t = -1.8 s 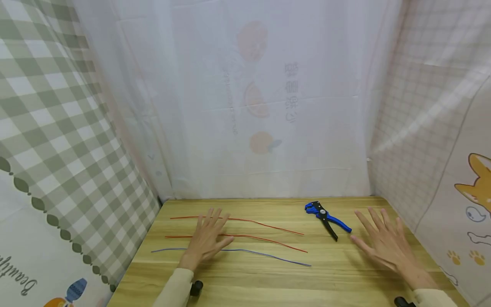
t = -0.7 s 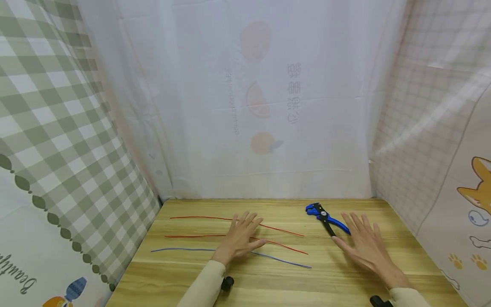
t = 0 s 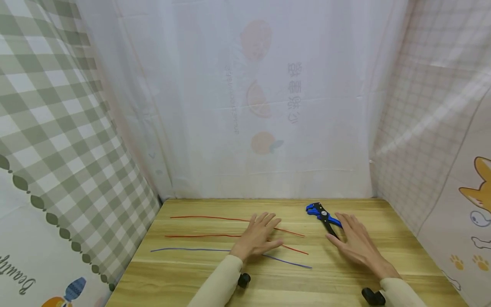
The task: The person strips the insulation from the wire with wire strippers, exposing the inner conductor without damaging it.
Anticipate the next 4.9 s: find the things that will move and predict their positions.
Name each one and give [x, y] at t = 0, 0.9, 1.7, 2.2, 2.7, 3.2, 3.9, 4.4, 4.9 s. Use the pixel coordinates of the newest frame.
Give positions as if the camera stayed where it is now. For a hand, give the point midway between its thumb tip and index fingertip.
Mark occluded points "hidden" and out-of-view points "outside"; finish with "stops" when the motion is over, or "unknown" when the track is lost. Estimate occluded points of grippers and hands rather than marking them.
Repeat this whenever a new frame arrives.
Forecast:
left hand: [287, 232] [295, 234] [292, 238] [292, 233] [292, 224] [293, 219] [289, 216] [288, 212] [286, 210]
right hand: [337, 225] [336, 227] [336, 225] [338, 228] [337, 229] [332, 224] [327, 230] stops

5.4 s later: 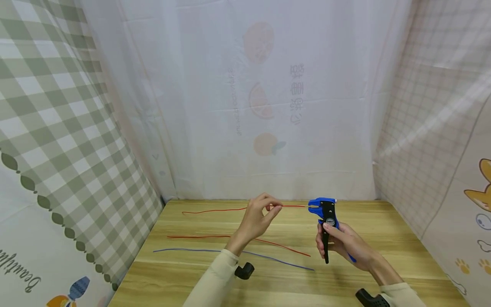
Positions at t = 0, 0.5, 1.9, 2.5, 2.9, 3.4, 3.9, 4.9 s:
blue and black wire stripper: [330, 226] [328, 227] [323, 226] stops
right hand: [328, 232] [326, 235] [319, 235] stops

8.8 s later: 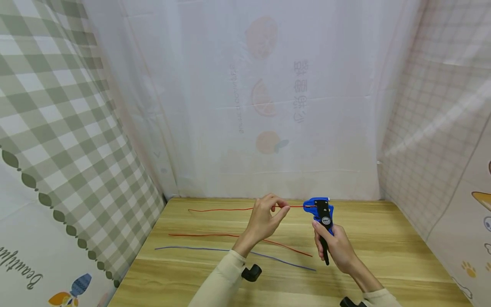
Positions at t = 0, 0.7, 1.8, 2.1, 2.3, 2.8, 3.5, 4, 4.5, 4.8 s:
blue and black wire stripper: [326, 224] [327, 224] [327, 225] [328, 225] [328, 225] [332, 224] [336, 225] [341, 227] [348, 230] [349, 232]
red wire: [249, 209] [250, 208] [249, 209] [249, 209] [249, 209] [247, 209] [246, 210] [245, 213] [242, 219] [242, 222]
left hand: [294, 209] [295, 209] [294, 210] [294, 210] [294, 210] [292, 209] [291, 210] [292, 212] [290, 218] [291, 223]
right hand: [322, 234] [322, 234] [323, 234] [323, 234] [324, 234] [328, 233] [332, 233] [337, 234] [343, 238] [344, 238]

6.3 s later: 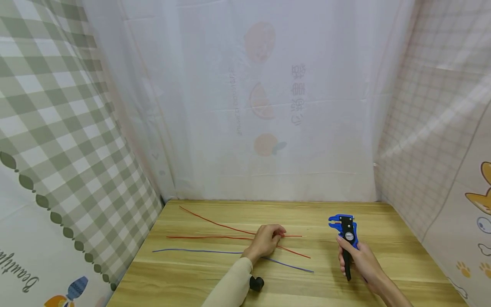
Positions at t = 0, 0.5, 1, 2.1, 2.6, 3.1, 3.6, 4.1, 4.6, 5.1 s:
blue and black wire stripper: [349, 240] [350, 241] [350, 241] [352, 242] [351, 243] [351, 242] [349, 241] [348, 241] [346, 242] [341, 246]
red wire: [239, 238] [239, 238] [239, 238] [239, 238] [240, 239] [240, 241] [242, 239] [241, 232] [241, 224] [242, 219]
left hand: [288, 237] [288, 237] [289, 241] [293, 253] [293, 254] [292, 246] [295, 238] [293, 232] [293, 229] [293, 225]
right hand: [344, 246] [345, 246] [345, 246] [346, 247] [346, 248] [345, 247] [344, 246] [342, 246] [340, 249] [336, 253]

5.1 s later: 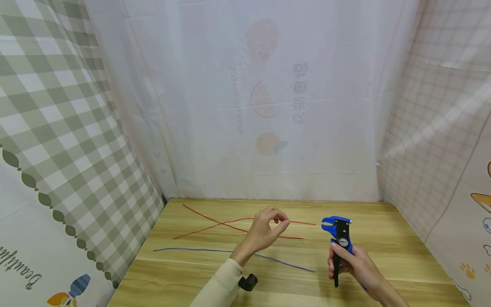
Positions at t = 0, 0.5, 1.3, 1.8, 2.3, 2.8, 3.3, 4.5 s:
blue and black wire stripper: [343, 246] [339, 246] [332, 245] stops
right hand: [338, 253] [333, 253] [326, 251] stops

